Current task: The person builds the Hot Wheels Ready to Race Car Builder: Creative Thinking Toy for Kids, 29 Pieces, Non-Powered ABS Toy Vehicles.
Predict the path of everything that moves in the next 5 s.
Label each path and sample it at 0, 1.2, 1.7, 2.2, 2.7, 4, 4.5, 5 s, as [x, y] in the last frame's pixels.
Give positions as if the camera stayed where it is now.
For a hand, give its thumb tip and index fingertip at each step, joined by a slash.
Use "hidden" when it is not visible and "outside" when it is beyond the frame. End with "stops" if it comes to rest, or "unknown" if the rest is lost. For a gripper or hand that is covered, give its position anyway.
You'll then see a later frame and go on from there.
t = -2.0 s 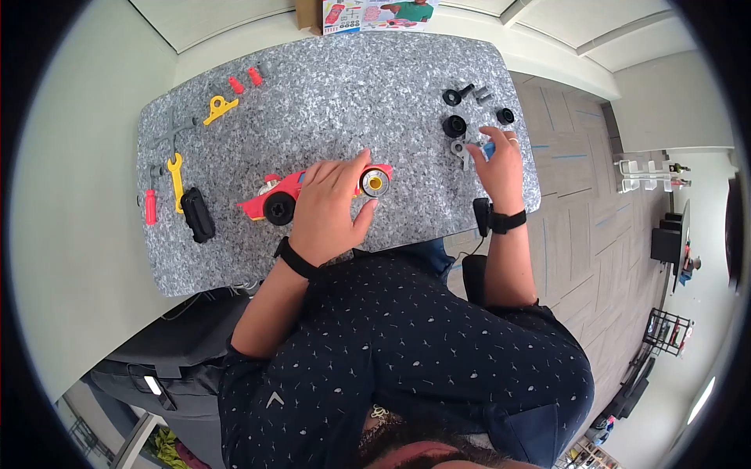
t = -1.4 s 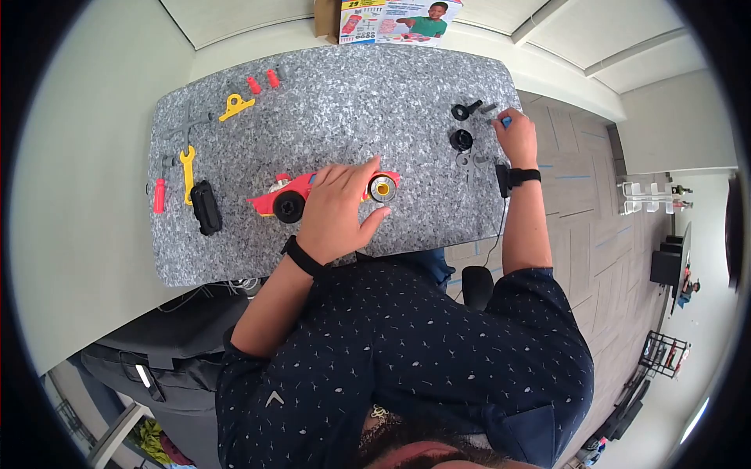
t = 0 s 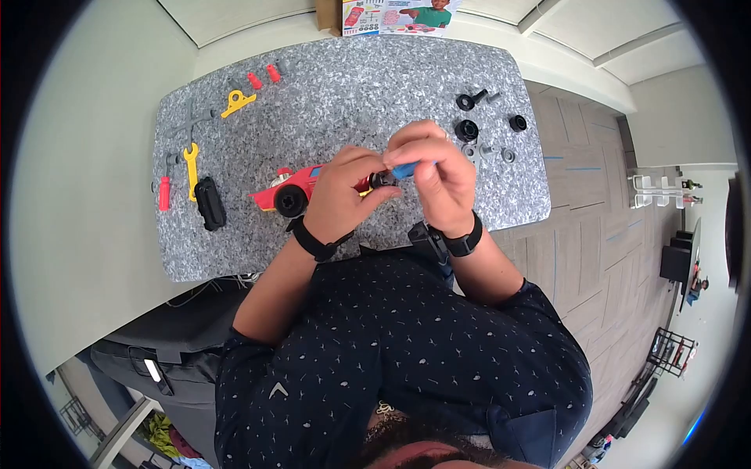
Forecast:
red and yellow toy race car: [319, 185] [313, 184] [311, 183] [314, 183] [380, 160] [368, 177] stops
blue-handled screwdriver: [405, 171] [394, 168] [391, 177] [401, 170] [444, 182] [478, 132] [446, 188] [432, 187]
large black wheel: [467, 130] [467, 130] [467, 130] [467, 130] [467, 130] [454, 125] [415, 177] [403, 178]
left hand: [395, 193]/[391, 168] [384, 188]/[389, 164] [381, 190]/[389, 167] [394, 197]/[395, 161] [369, 181]/[358, 117] [334, 206]/[331, 175] [333, 204]/[330, 172] [351, 212]/[342, 164]
right hand: [420, 166]/[389, 153] [388, 190]/[384, 127] [381, 198]/[380, 137] [389, 177]/[383, 125] [406, 196]/[418, 151] [447, 143]/[449, 108] [414, 195]/[419, 158] [403, 197]/[409, 153]

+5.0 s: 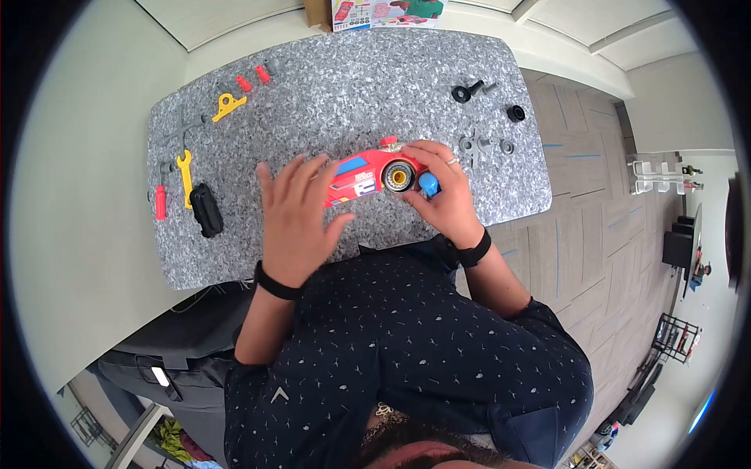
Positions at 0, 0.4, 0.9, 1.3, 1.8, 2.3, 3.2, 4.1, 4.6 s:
red and yellow toy race car: [361, 177] [349, 186] stops
blue-handled screwdriver: [429, 184] [473, 158] [445, 110] [465, 134] [418, 174] [409, 185] [475, 143] [490, 97] [424, 175]
large black wheel: [399, 176] [392, 183] [388, 184] [387, 183] [383, 184] [382, 181] [387, 184] stops
black washer ring: [460, 94] [460, 94] [440, 114] [434, 136] [385, 182] [384, 180] [388, 184] [385, 182] hidden
black screw: [475, 87] [475, 87] [475, 87] [475, 87] [475, 87] [475, 87] [475, 87] [441, 92] [393, 175]
left hand: [348, 214]/[335, 165] [395, 201]/[393, 154] [391, 200]/[389, 153] [389, 201]/[389, 154] [388, 200]/[386, 148] [387, 193]/[386, 145] [390, 200]/[390, 149] [389, 198]/[388, 148] [396, 206]/[393, 142]
right hand: [400, 195]/[404, 151] [454, 158]/[453, 134] [439, 121]/[444, 101] [444, 137]/[435, 125] [395, 178]/[400, 165] [388, 175]/[400, 168] [460, 131]/[471, 111] [455, 104]/[461, 98] [388, 190]/[394, 170]

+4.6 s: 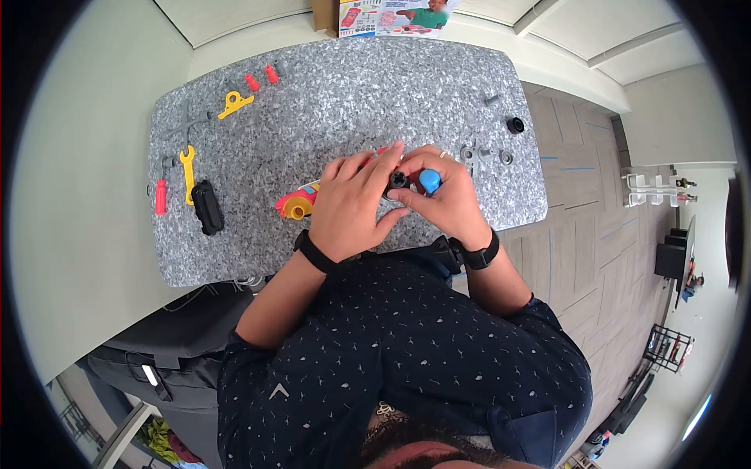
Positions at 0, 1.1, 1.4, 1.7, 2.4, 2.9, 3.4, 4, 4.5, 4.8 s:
red and yellow toy race car: [352, 188] [352, 187] [353, 188] [357, 187] [356, 186] [356, 185] [355, 185] [348, 178] [353, 164] [338, 168]
blue-handled screwdriver: [429, 181] [418, 170] [427, 183] [423, 177] [421, 153] [409, 157] [415, 152] [528, 122] [500, 126] [414, 168]
large black wheel: [397, 186] hidden hidden hidden hidden [393, 179] [394, 180] [377, 151] [367, 137] [366, 134]
black screw: [399, 179] [398, 181] [397, 185] [388, 178] [384, 174] hidden hidden hidden hidden hidden
small black wheel: [515, 124] [515, 124] [515, 124] [515, 124] [515, 124] [515, 124] [515, 124] [515, 125] [483, 113] [390, 171]
left hand: [401, 210]/[401, 147] [401, 189]/[399, 160] [398, 194]/[402, 163] [399, 184]/[398, 166] [404, 175]/[405, 148] [394, 173]/[399, 142] [394, 175]/[399, 145] [365, 181]/[375, 141] [354, 188]/[334, 131] [305, 184]/[268, 144]
right hand: [394, 194]/[401, 174] [420, 187]/[417, 149] [405, 197]/[435, 164] [394, 196]/[428, 159] [414, 158]/[409, 119] [395, 174]/[398, 120] [393, 161]/[401, 123] [515, 124]/[527, 110] [472, 128]/[473, 105] [385, 183]/[386, 157]

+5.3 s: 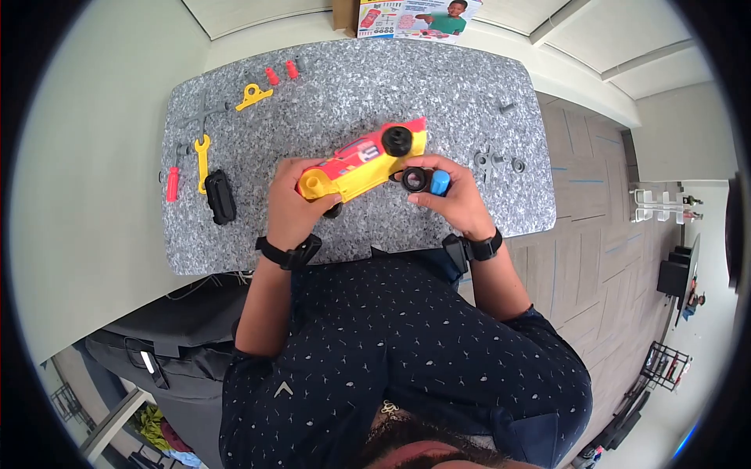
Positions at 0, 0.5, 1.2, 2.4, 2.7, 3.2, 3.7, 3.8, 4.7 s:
red and yellow toy race car: [360, 163] [389, 168] [390, 169] [381, 164] [383, 162] [387, 168] stops
blue-handled screwdriver: [440, 182] [374, 213] [532, 172] [367, 202] [357, 215] [489, 172] [525, 137] [519, 130] [380, 196]
large black wheel: [397, 141] [430, 165] [431, 163] [423, 152] [424, 151] [428, 154] [426, 164] stops
black washer ring: [398, 141] [431, 165] [432, 163] [424, 152] [425, 150] [429, 154] [428, 163] [427, 163] hidden
black screw: [400, 138] [434, 165] [435, 164] [428, 151] [429, 150] [432, 155] [430, 162] [430, 162] hidden
small black wheel: [414, 179] [346, 207] [345, 204] [345, 204] [343, 203] [351, 204] [338, 199] stops
gray washer ring: [518, 164] [518, 164] [520, 167] [333, 206] [339, 205] [347, 204] [338, 200] stops
gray screw: [507, 108] [507, 108] [507, 108] [507, 108] [507, 108] [507, 108] [507, 108] [507, 108] [344, 202]
left hand: [335, 198]/[321, 161] [358, 205]/[353, 170] [357, 205]/[352, 171] [357, 221]/[351, 175] [359, 219]/[351, 174] [365, 219]/[357, 179] [345, 206]/[349, 176] [344, 205]/[349, 176] [351, 216]/[348, 180]
right hand: [409, 203]/[406, 166] [351, 224]/[338, 191] [514, 174]/[523, 155] [352, 200]/[339, 191] [350, 209]/[338, 198] [465, 161]/[470, 148] [512, 135]/[513, 110] [507, 131]/[507, 106] [351, 200]/[337, 186]

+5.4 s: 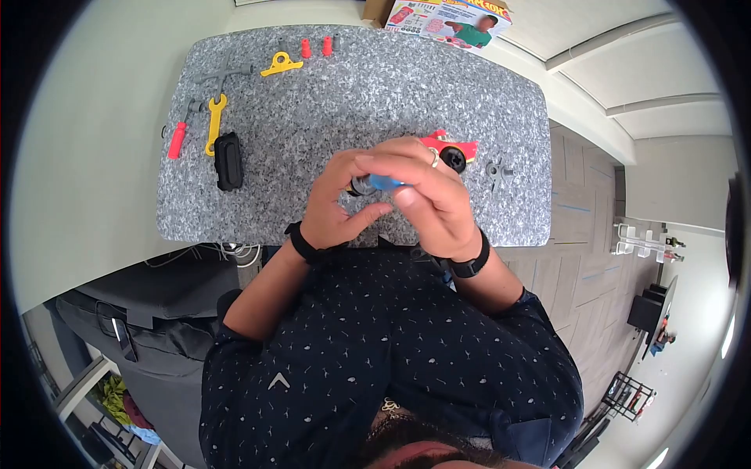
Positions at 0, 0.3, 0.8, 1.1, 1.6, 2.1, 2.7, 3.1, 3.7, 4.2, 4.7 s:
red and yellow toy race car: [425, 152] [429, 149] [416, 166] [411, 166] [428, 149] [431, 151] [415, 163] [412, 164] [377, 170] [360, 147] [324, 139]
blue-handled screwdriver: [385, 182] [379, 176] [394, 166] [371, 159] [373, 172] [386, 180] [521, 165] [506, 188] [471, 187] [455, 188] [444, 193]
large black wheel: [452, 159] [453, 156] [453, 155] [454, 154] [454, 153] [455, 156] [454, 167] [447, 161] [368, 124] [318, 125] [276, 137]
small black wheel: [359, 186] [359, 184] [360, 181] hidden hidden hidden [364, 182] [362, 187] [355, 200] [350, 209] [347, 199]
gray bumper piece with ring: [494, 171] [494, 171] [494, 171] [494, 171] [494, 171] [494, 171] [495, 172] [495, 172] [462, 179] [444, 182] [427, 185]
left hand: [385, 206]/[377, 167] [371, 188]/[372, 169] [372, 181]/[377, 167] [363, 183]/[373, 167] [368, 185]/[374, 171] [378, 196]/[380, 168] [371, 189]/[379, 156] [369, 190]/[375, 154] [352, 191]/[346, 185] [362, 208]/[366, 173] [348, 172]/[338, 146]
right hand: [392, 198]/[362, 171] [377, 187]/[363, 152] [381, 176]/[391, 145] [384, 178]/[388, 149] [370, 195]/[367, 156] [369, 197]/[367, 167] [505, 153]/[509, 144] [493, 182]/[504, 171] [465, 193]/[467, 175] [447, 200]/[447, 176] [420, 197]/[430, 183]

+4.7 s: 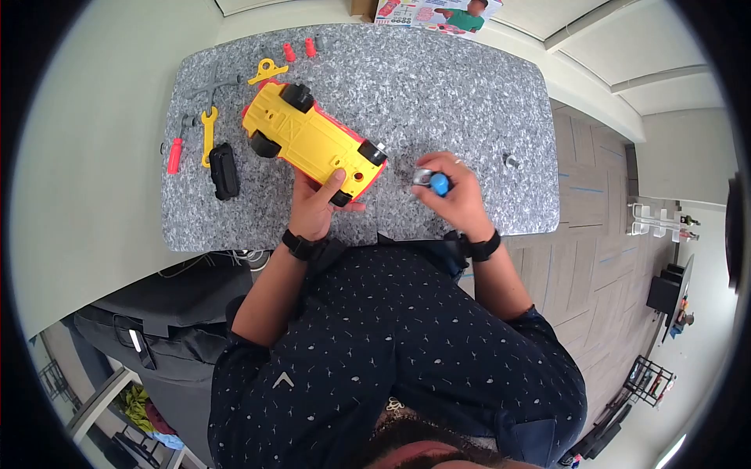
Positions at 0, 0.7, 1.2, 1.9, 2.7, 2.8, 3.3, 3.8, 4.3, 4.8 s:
red and yellow toy race car: [312, 141] [307, 143] [312, 145] [309, 141] [306, 139] [305, 137] [302, 130] stops
blue-handled screwdriver: [439, 184] [388, 183] [499, 185] [402, 185] [408, 179] [403, 183] [408, 184] [405, 191] stops
large black wheel: [264, 144] [264, 151] [264, 148] [266, 147] [267, 146] [270, 144] [277, 145] [281, 147] stops
gray bumper piece with ring: [421, 177] [361, 184] [362, 183] [359, 188] [360, 184] stops
short gray screw: [510, 161] [510, 161] [510, 161] [373, 189] [360, 180] stops
left hand: [338, 171]/[327, 146] [347, 186]/[320, 147] [344, 184]/[328, 148] [343, 183]/[318, 146] [337, 180]/[309, 147] [336, 180]/[308, 148] [342, 185]/[303, 146] stops
right hand: [414, 191]/[423, 176] [358, 186]/[381, 166] [478, 183]/[505, 161] [377, 194]/[367, 182] [408, 191]/[414, 172] [404, 192]/[404, 181] [408, 189]/[420, 158] [408, 194]/[420, 162] [398, 191]/[412, 154] [394, 199]/[401, 187]

